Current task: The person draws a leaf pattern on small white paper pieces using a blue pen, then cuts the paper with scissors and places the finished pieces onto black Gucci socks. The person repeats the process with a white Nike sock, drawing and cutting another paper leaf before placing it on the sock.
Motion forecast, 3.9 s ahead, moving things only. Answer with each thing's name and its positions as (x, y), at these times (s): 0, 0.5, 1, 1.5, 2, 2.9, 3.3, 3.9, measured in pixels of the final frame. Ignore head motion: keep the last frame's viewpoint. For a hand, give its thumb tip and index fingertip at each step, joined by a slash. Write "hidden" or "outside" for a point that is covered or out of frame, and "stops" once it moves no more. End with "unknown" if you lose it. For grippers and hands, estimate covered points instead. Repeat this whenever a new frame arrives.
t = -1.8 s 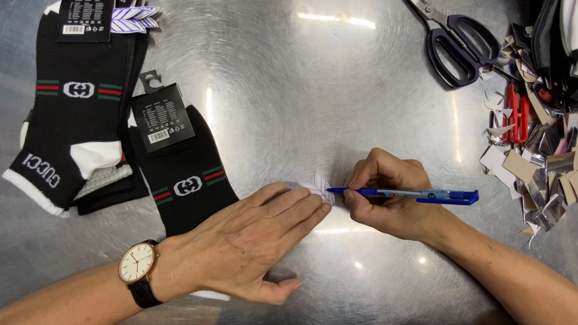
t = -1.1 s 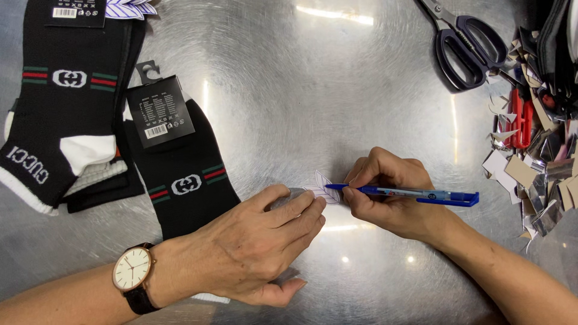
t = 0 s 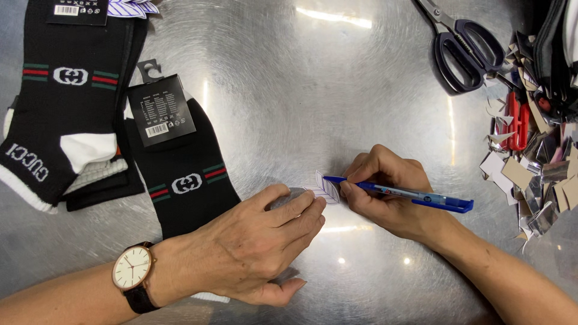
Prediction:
blue ballpoint pen: (398, 192) (402, 195) (408, 193) (406, 191) (405, 195) (417, 188) (408, 190) (407, 189)
left hand: (302, 282)/(310, 222) (303, 283)/(309, 222) (299, 281)/(311, 221) (300, 280)/(312, 221) (300, 280)/(312, 221) (300, 280)/(317, 214) (304, 281)/(314, 209) (304, 283)/(321, 215)
right hand: (345, 189)/(359, 185) (345, 190)/(362, 186) (353, 193)/(369, 191) (348, 188)/(366, 187) (349, 194)/(366, 192) (360, 188)/(375, 188) (353, 199)/(368, 197) (352, 189)/(368, 189)

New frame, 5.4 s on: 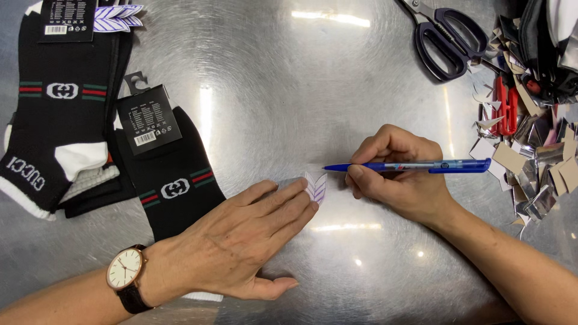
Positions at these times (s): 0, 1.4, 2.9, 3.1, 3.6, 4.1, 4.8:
blue ballpoint pen: (406, 167) (393, 183) (387, 197) (387, 189) (388, 192) (385, 195) (381, 198)
left hand: (295, 283)/(307, 206) (294, 284)/(285, 225) (294, 282)/(283, 228) (294, 281)/(285, 225) (294, 282)/(283, 227) (294, 282)/(285, 226) (294, 281)/(275, 232)
right hand: (354, 169)/(363, 166) (338, 186)/(353, 183) (331, 204)/(348, 200) (332, 192)/(348, 188) (332, 194)/(349, 190) (329, 203)/(345, 197) (328, 207)/(343, 201)

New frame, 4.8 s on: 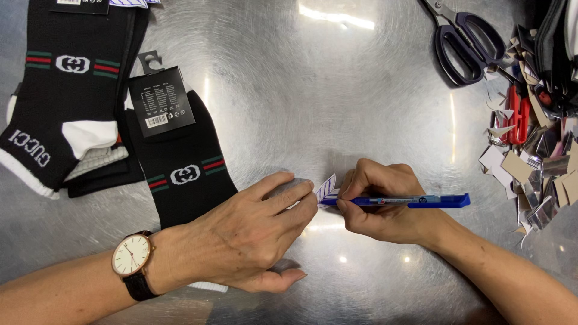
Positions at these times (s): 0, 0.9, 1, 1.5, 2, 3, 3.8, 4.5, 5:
blue ballpoint pen: (395, 201) (393, 207) (395, 201) (393, 205) (418, 183) (399, 198) stops
left hand: (301, 280)/(284, 229) (298, 280)/(282, 228) (298, 280)/(282, 228) (298, 280)/(280, 230) (301, 273)/(304, 211) (298, 287)/(310, 221) (297, 285)/(305, 222) (297, 285)/(309, 220) (296, 283)/(305, 223)
right hand: (339, 207)/(355, 202) (335, 210)/(351, 203) (336, 201)/(353, 196) (333, 207)/(350, 202) (357, 177)/(373, 178) (342, 198)/(360, 194) (340, 191)/(357, 188) (342, 188)/(358, 186) (345, 183)/(363, 182)

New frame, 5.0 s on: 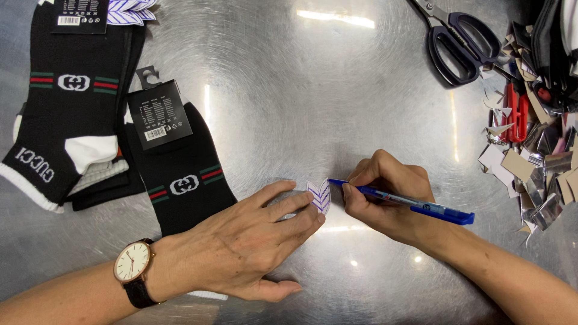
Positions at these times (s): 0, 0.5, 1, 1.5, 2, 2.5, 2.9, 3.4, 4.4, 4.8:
blue ballpoint pen: (400, 200) (407, 199) (406, 205) (399, 223) (396, 214) (396, 213) (392, 207) (394, 205) (400, 195) (400, 194)
left hand: (297, 289)/(304, 229) (300, 288)/(311, 226) (300, 288)/(308, 226) (299, 286)/(313, 223) (298, 279)/(300, 228) (296, 279)/(295, 230) (296, 279)/(287, 235) (298, 280)/(291, 233) (298, 279)/(298, 229) (297, 281)/(292, 233)
right hand: (342, 188)/(360, 186) (348, 190)/(365, 189) (347, 204)/(365, 202) (339, 222)/(357, 219) (339, 215)/(355, 212) (338, 216)/(353, 211) (337, 203)/(350, 199) (336, 207)/(352, 203) (345, 201)/(361, 196) (342, 199)/(359, 194)

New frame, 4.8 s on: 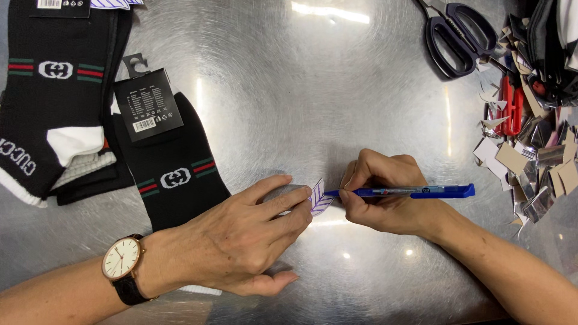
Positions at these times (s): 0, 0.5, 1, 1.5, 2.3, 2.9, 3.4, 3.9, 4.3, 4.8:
blue ballpoint pen: (399, 191) (399, 184) (396, 183) (397, 185) (393, 193) (391, 199) (388, 200) stops
left hand: (293, 278)/(289, 230) (293, 280)/(283, 233) (293, 277)/(282, 235) (293, 278)/(292, 227) (292, 278)/(288, 230) (292, 279)/(305, 218) (294, 278)/(307, 216) (294, 277)/(307, 215) (273, 268)/(312, 204) (275, 266)/(312, 204)
right hand: (340, 195)/(358, 191) (341, 185)/(360, 184) (340, 183)/(357, 182) (342, 179)/(357, 180) (336, 186)/(353, 186) (333, 197)/(349, 193) (331, 200)/(347, 196) (328, 204)/(346, 199) (329, 211)/(348, 206) (333, 218)/(351, 211)

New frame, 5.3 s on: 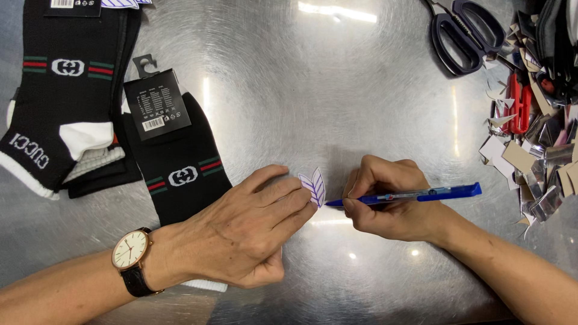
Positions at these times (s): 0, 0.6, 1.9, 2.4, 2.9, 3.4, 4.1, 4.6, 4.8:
blue ballpoint pen: (403, 196) (399, 198) (394, 192) (395, 194) (394, 197) (395, 195) (396, 195) (389, 192) (384, 189)
left hand: (271, 245)/(309, 206) (273, 248)/(295, 222) (275, 249)/(298, 220) (273, 250)/(301, 221) (274, 251)/(295, 227) (274, 252)/(296, 225) (274, 249)/(304, 216) (274, 250)/(299, 221) (273, 249)/(300, 219)
right hand: (346, 205)/(363, 202) (339, 200)/(357, 196) (338, 186)/(355, 182) (335, 195)/(351, 189) (334, 191)/(352, 189) (336, 182)/(357, 181) (336, 195)/(354, 190) (330, 189)/(347, 185) (329, 185)/(344, 177)

